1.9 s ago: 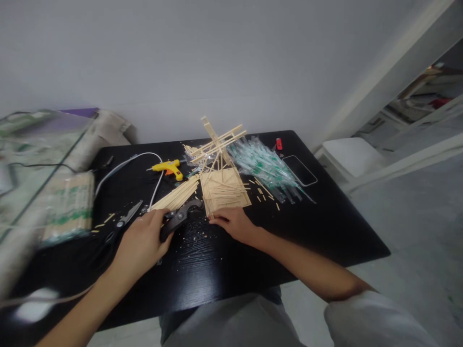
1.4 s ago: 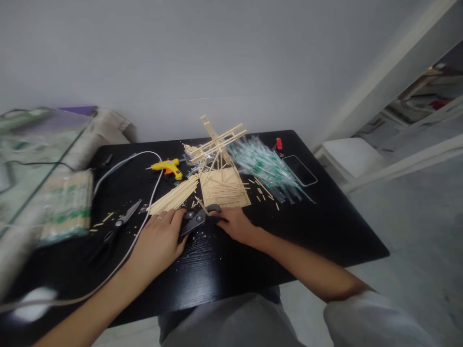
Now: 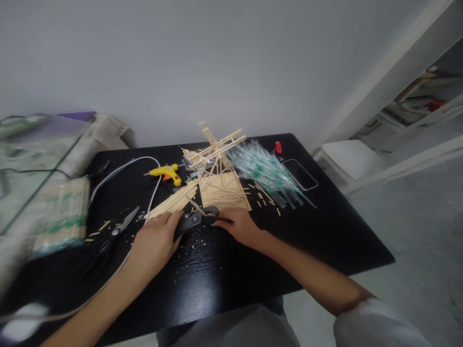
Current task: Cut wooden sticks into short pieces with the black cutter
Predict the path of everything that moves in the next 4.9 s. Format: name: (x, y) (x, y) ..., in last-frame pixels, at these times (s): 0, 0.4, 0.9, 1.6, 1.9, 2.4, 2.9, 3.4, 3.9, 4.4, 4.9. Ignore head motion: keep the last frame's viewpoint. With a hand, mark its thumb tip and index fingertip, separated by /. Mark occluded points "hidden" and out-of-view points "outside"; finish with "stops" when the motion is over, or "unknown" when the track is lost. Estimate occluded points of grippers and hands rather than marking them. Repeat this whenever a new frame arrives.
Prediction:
black cutter: (194, 220) (186, 204) (197, 216) (203, 220) (202, 228) (202, 227) (203, 233) (186, 208) (175, 201) stops
thin wooden stick: (202, 211) (204, 204) (209, 215) (212, 216) (207, 221) (211, 222) (214, 225) (216, 224) (204, 241) (207, 235) (203, 227)
left hand: (176, 229)/(181, 218) (186, 211)/(181, 206) (195, 221)/(187, 225) (199, 226)/(192, 225) (198, 234)/(197, 224) (199, 232)/(191, 233) (202, 236)/(190, 240) (188, 215)/(178, 224) (192, 212)/(188, 220) stops
right hand: (212, 222)/(212, 221) (220, 216)/(220, 216) (216, 216)/(213, 218) (213, 223)/(214, 227) (214, 236)/(215, 240) (214, 237)/(214, 228) (215, 245)/(207, 222) (216, 236)/(210, 214) (208, 263)/(203, 248) (210, 255)/(204, 242) (210, 247)/(206, 238)

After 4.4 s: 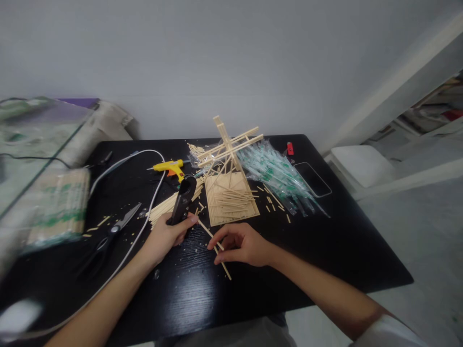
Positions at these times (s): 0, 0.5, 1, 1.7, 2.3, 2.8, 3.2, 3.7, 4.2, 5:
black cutter: (182, 200) (181, 198) (181, 198) (180, 199) (196, 215) (208, 224) (208, 224) (209, 224) (203, 219) (171, 206)
thin wooden stick: (213, 240) (210, 232) (210, 230) (215, 219) (230, 240) (231, 242) (231, 245) (232, 245) (221, 239) (209, 221)
short wooden stick piece: hidden (229, 264) (231, 262) (237, 240) hidden hidden hidden hidden (239, 240) hidden
left hand: (199, 215)/(193, 222) (198, 217)/(192, 222) (198, 216)/(192, 221) (197, 213)/(197, 223) (196, 222)/(195, 226) (192, 231)/(198, 219) (192, 231)/(197, 221) (193, 232)/(194, 230) (211, 231)/(206, 247) (194, 219)/(191, 218)
right hand: (217, 265)/(210, 248) (218, 256)/(212, 244) (220, 254)/(212, 237) (224, 225)/(220, 216) (225, 221)/(220, 222) (223, 224)/(225, 228) (222, 226)/(224, 228) (221, 226)/(224, 229) (225, 219)/(227, 220) (221, 223)/(226, 229)

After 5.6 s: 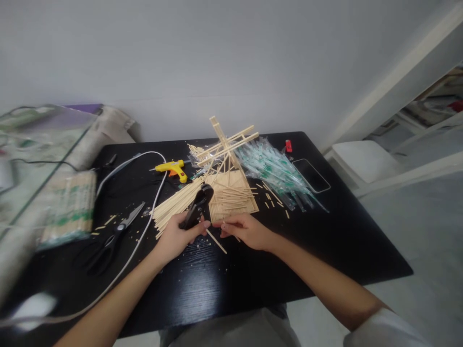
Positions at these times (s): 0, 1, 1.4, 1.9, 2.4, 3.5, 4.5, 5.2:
black cutter: (197, 206) (230, 199) (229, 204) (228, 212) (199, 216) (214, 218) (191, 208) (197, 214)
thin wooden stick: (215, 239) (225, 219) (223, 220) (220, 221) (217, 221) hidden (211, 206) (207, 207)
left hand: (210, 223)/(203, 227) (228, 209)/(223, 213) (228, 215)/(225, 214) (227, 220)/(227, 215) (188, 225)/(189, 213) (197, 229)/(196, 219) (191, 213)/(184, 207) (199, 221)/(189, 220)
right hand: (220, 229)/(212, 230) (223, 218)/(220, 217) (223, 221)/(219, 219) (222, 224)/(222, 220) (224, 225)/(222, 205) (223, 224)/(222, 208) (235, 208)/(233, 209) (231, 212)/(228, 212)

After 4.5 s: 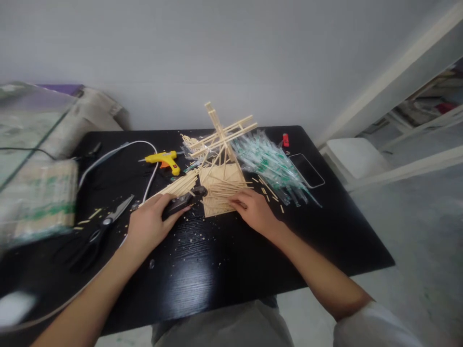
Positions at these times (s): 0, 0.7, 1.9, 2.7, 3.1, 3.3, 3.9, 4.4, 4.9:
black cutter: (184, 201) (190, 208) (200, 218) (199, 225) (199, 220) (200, 222) (200, 223) (200, 223) (193, 216)
thin wooden stick: (205, 200) (200, 201) (212, 218) (210, 225) (213, 227) (216, 233) (216, 235) (215, 234) (217, 229)
left hand: (183, 207)/(176, 201) (192, 215)/(181, 214) (199, 224)/(190, 223) (198, 234)/(191, 231) (194, 225)/(186, 227) (197, 226)/(186, 231) (198, 226)/(184, 234) (198, 226)/(183, 234) (195, 218)/(177, 227)
right hand: (230, 202)/(228, 203) (225, 206)/(223, 206) (213, 224)/(215, 229) (216, 235)/(215, 240) (213, 237)/(209, 208) (212, 239)/(206, 216) (212, 241)/(207, 217) (211, 241)/(207, 217) (213, 236)/(209, 210)

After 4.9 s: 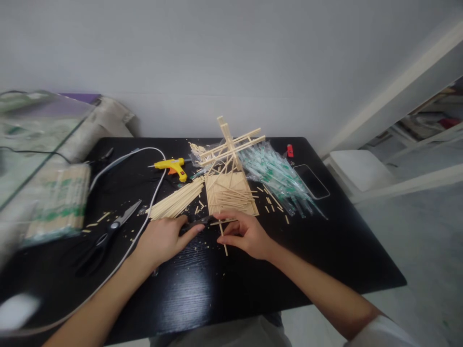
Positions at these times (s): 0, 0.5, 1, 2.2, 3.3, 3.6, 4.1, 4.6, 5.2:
black cutter: (198, 224) (191, 206) (185, 204) (183, 203) (182, 201) (181, 200) (178, 199) (173, 198) (190, 214)
left hand: (200, 225)/(182, 234) (191, 211)/(181, 226) (188, 207)/(178, 222) (184, 209)/(172, 213) (176, 209)/(171, 207) (174, 208)/(168, 205) (172, 208)/(165, 205) (173, 205)/(169, 206) (197, 233)/(192, 236)
right hand: (219, 245)/(216, 218) (217, 247)/(209, 226) (215, 247)/(212, 221) (231, 214)/(226, 207) (233, 213)/(227, 205) (234, 213)/(228, 205) (234, 214)/(227, 206) (234, 213)/(227, 206) (223, 225)/(219, 217)

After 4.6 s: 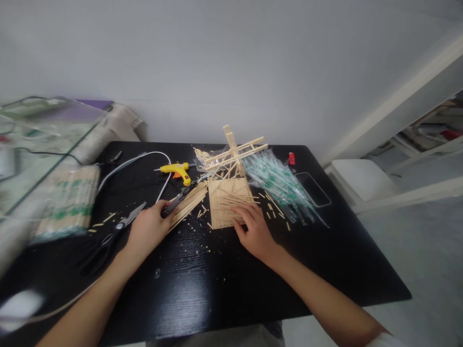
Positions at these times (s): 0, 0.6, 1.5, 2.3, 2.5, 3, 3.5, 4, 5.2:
black cutter: (177, 200) (193, 217) (179, 201) (208, 225) (212, 227) stops
thin wooden stick: hidden (206, 232) (219, 243) (228, 223) (229, 225) stops
left hand: (177, 208)/(172, 208) (200, 236)/(195, 239) (194, 213)/(185, 223) (203, 233)/(204, 222) (205, 235)/(206, 224) (205, 237)/(208, 228) (204, 238)/(205, 236) (200, 238)/(199, 242) (197, 238)/(197, 241)
right hand: (236, 218)/(229, 211) (225, 228)/(221, 220) (221, 245)/(218, 240) (229, 229)/(225, 228) (229, 230)/(224, 228) (228, 231)/(225, 233) stops

